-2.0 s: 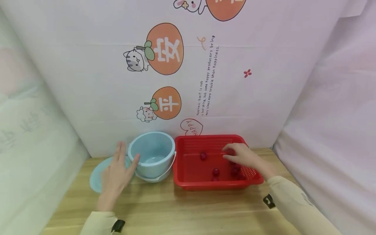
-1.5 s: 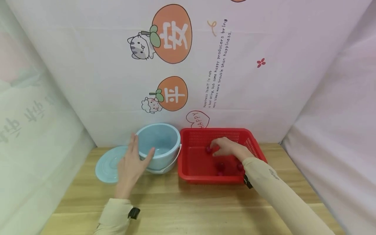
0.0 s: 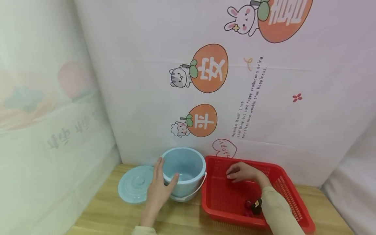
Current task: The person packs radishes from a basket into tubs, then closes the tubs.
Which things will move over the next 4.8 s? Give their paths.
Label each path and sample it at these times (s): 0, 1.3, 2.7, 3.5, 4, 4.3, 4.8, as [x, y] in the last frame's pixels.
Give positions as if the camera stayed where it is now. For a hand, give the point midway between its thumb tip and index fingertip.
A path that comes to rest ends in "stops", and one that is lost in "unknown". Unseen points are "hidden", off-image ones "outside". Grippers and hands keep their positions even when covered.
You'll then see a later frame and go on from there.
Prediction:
small red radish: [230, 177] [208, 155] [201, 154] [192, 153] [190, 155] stops
right hand: [231, 177] [211, 152] [205, 152] [194, 153] [192, 158] [192, 159] [191, 162]

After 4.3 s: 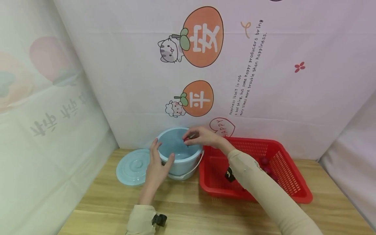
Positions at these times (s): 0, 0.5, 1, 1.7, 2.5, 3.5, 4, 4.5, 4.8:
small red radish: [186, 139] [186, 140] [183, 145] [180, 153] stops
right hand: [188, 142] [187, 144] [186, 145] [190, 140] [204, 139] [254, 147] [264, 156] [265, 160] [265, 160]

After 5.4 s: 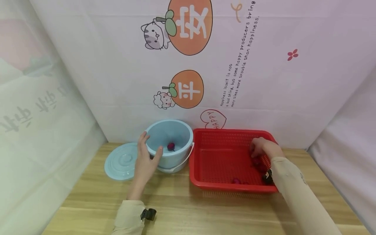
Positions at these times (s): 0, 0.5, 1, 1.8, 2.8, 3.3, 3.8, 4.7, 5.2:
small red radish: [254, 152] [254, 151] [253, 152] [237, 143] [221, 133] [214, 130] [207, 131] [188, 132] [185, 133]
right hand: [256, 154] [256, 153] [255, 154] [240, 145] [224, 133] [216, 131] [210, 131] [192, 133] [188, 134]

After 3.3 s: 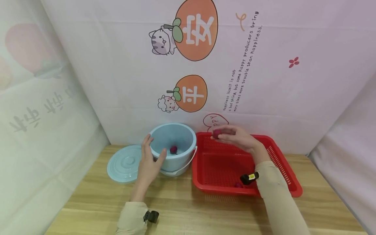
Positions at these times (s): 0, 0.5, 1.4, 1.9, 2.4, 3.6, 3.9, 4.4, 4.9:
small red radish: [217, 133] [210, 134] [191, 135] [189, 136] [186, 137] hidden hidden [168, 151] [168, 151]
right hand: [219, 134] [213, 134] [195, 136] [192, 136] [189, 139] [184, 143] [184, 143] [186, 140] [187, 138]

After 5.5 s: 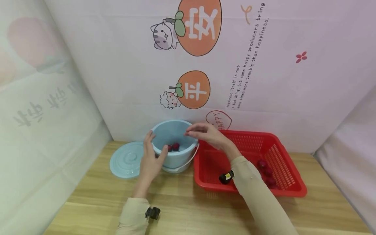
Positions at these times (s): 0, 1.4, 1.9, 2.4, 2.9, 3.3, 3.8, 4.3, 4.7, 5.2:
small red radish: [261, 164] [261, 164] [261, 164] [261, 164] [259, 165] [257, 164] [253, 162] [229, 150] [223, 137] [223, 126]
right hand: [192, 133] [245, 136] [249, 148] [256, 161] [262, 166] [263, 167] [257, 164] [232, 150] [228, 135] [227, 125]

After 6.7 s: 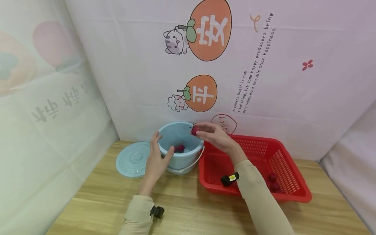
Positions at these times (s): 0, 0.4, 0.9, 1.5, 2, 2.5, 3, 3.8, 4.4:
small red radish: [195, 131] [191, 135] [189, 140] [186, 144] [186, 145] hidden hidden hidden hidden
right hand: [200, 130] [194, 136] [192, 142] [188, 146] [189, 146] [189, 145] [190, 140] [197, 138] [228, 142]

